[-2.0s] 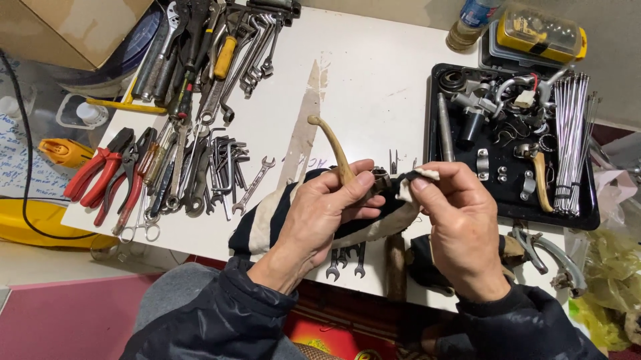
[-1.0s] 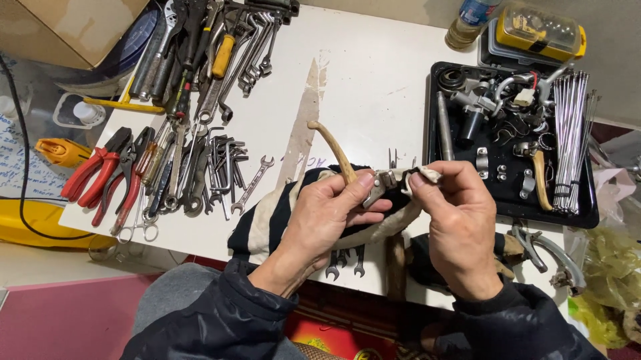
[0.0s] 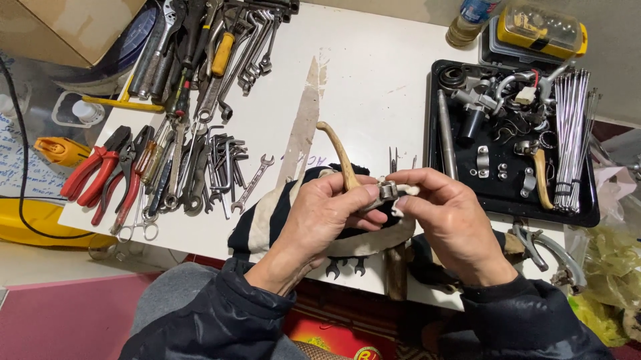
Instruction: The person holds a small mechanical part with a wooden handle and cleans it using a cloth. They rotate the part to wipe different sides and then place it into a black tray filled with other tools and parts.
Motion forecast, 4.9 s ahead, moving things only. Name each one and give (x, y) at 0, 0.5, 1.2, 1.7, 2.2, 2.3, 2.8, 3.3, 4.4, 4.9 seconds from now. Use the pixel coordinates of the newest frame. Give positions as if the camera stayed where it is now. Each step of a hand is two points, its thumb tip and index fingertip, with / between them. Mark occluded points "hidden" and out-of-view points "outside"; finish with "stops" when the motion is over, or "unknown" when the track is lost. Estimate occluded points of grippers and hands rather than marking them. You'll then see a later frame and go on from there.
brake lever with tan wooden handle: (351, 180) (351, 182) (346, 181) (342, 184) (337, 183) (337, 183) (339, 176) (352, 175) (358, 176) (348, 171)
left hand: (378, 188)/(377, 187) (381, 197)/(375, 189) (377, 191)/(373, 191) (378, 189)/(375, 194) (374, 184)/(371, 189) (372, 183)/(370, 186) (364, 168)/(368, 178) (377, 179)/(377, 198) (380, 179)/(379, 205) (371, 171)/(376, 190)
right hand: (392, 206)/(388, 176) (389, 205)/(383, 182) (386, 207)/(387, 184) (384, 204)/(384, 180) (387, 201)/(390, 175) (390, 198)/(394, 174) (395, 201)/(387, 190) (386, 208)/(383, 197) (394, 200)/(392, 190) (374, 211)/(373, 196)

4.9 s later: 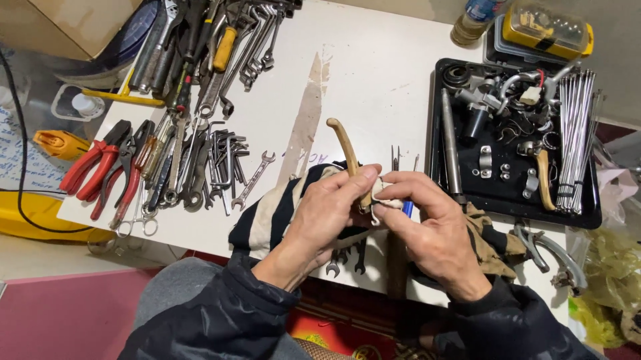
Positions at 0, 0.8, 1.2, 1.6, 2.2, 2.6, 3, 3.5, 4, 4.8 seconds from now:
brake lever with tan wooden handle: (353, 168) (357, 170) (357, 174) (352, 176) (354, 181) (353, 177) (356, 178) (355, 181) (360, 183) (349, 174)
left hand: (376, 168)/(380, 188) (381, 168)/(390, 178) (387, 174)/(391, 176) (377, 175)/(377, 168) (380, 184)/(378, 169) (377, 177)/(373, 163) (382, 181)/(379, 166) (382, 184)/(377, 169) (384, 188)/(380, 172) (369, 175)/(370, 166)
right hand: (378, 209)/(377, 194) (407, 181)/(410, 171) (391, 194)/(388, 186) (387, 199)/(383, 195) (393, 185)/(404, 168) (388, 187)/(393, 192) (392, 181)/(395, 187) (384, 194)/(390, 200) (393, 191)/(399, 199) (412, 184)/(418, 186)

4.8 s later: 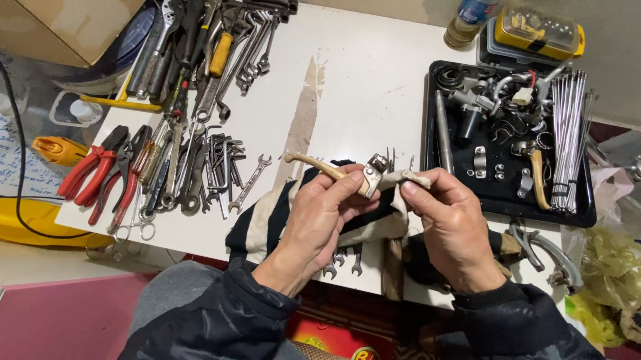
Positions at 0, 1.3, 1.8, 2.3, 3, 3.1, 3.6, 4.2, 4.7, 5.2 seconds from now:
brake lever with tan wooden handle: (340, 176) (348, 185) (350, 182) (378, 192) (386, 190) (386, 191) (371, 191) (377, 171) (375, 176) (375, 184)
black and cream striped cloth: (278, 216) (280, 213) (280, 213) (281, 214) (285, 221) (285, 221) (363, 232) stops
left hand: (360, 176)/(362, 168) (376, 185)/(368, 182) (370, 179)/(364, 178) (373, 181)/(373, 189) (382, 181)/(367, 190) (381, 183)/(378, 185) (369, 178)/(375, 172) (366, 184)/(377, 166) (382, 191)/(385, 170) (365, 182)/(363, 160)
right hand: (403, 184)/(408, 186) (388, 190)/(394, 185) (369, 207)/(376, 208) (398, 184)/(406, 176) (405, 180)/(411, 169) (403, 182)/(410, 171) (403, 177)/(406, 170) (379, 191)/(382, 196) (387, 185)/(392, 175) (394, 187)/(400, 175)

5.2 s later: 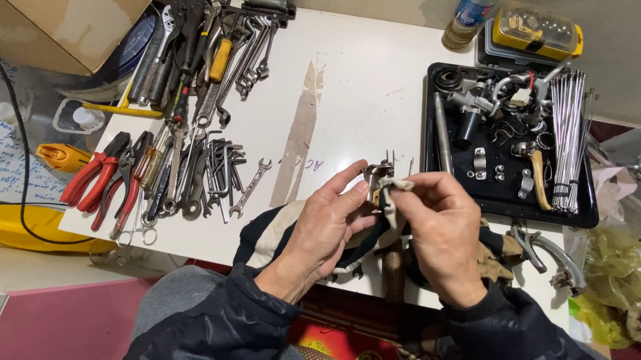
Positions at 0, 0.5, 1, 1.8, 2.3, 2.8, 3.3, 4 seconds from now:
brake lever with tan wooden handle: (375, 188) (358, 187) (369, 208) (366, 198) (360, 182) (365, 183) (440, 149) (578, 162)
black and cream striped cloth: (361, 240) (358, 240) (354, 251) (348, 246) (351, 236) (377, 238) (377, 238) (373, 208)
left hand: (365, 186)/(362, 164) (338, 168)/(354, 178) (362, 178)/(365, 186) (359, 180)/(364, 168) (351, 171)/(347, 153) (345, 164)/(352, 149) (408, 259)/(380, 196) (338, 196)/(329, 201)
right hand: (393, 191)/(398, 179) (408, 180)/(411, 170) (389, 192)/(381, 180) (386, 190)/(385, 180) (401, 173)/(397, 173) (371, 205)/(373, 175) (439, 174)/(430, 182) (580, 170)/(569, 170)

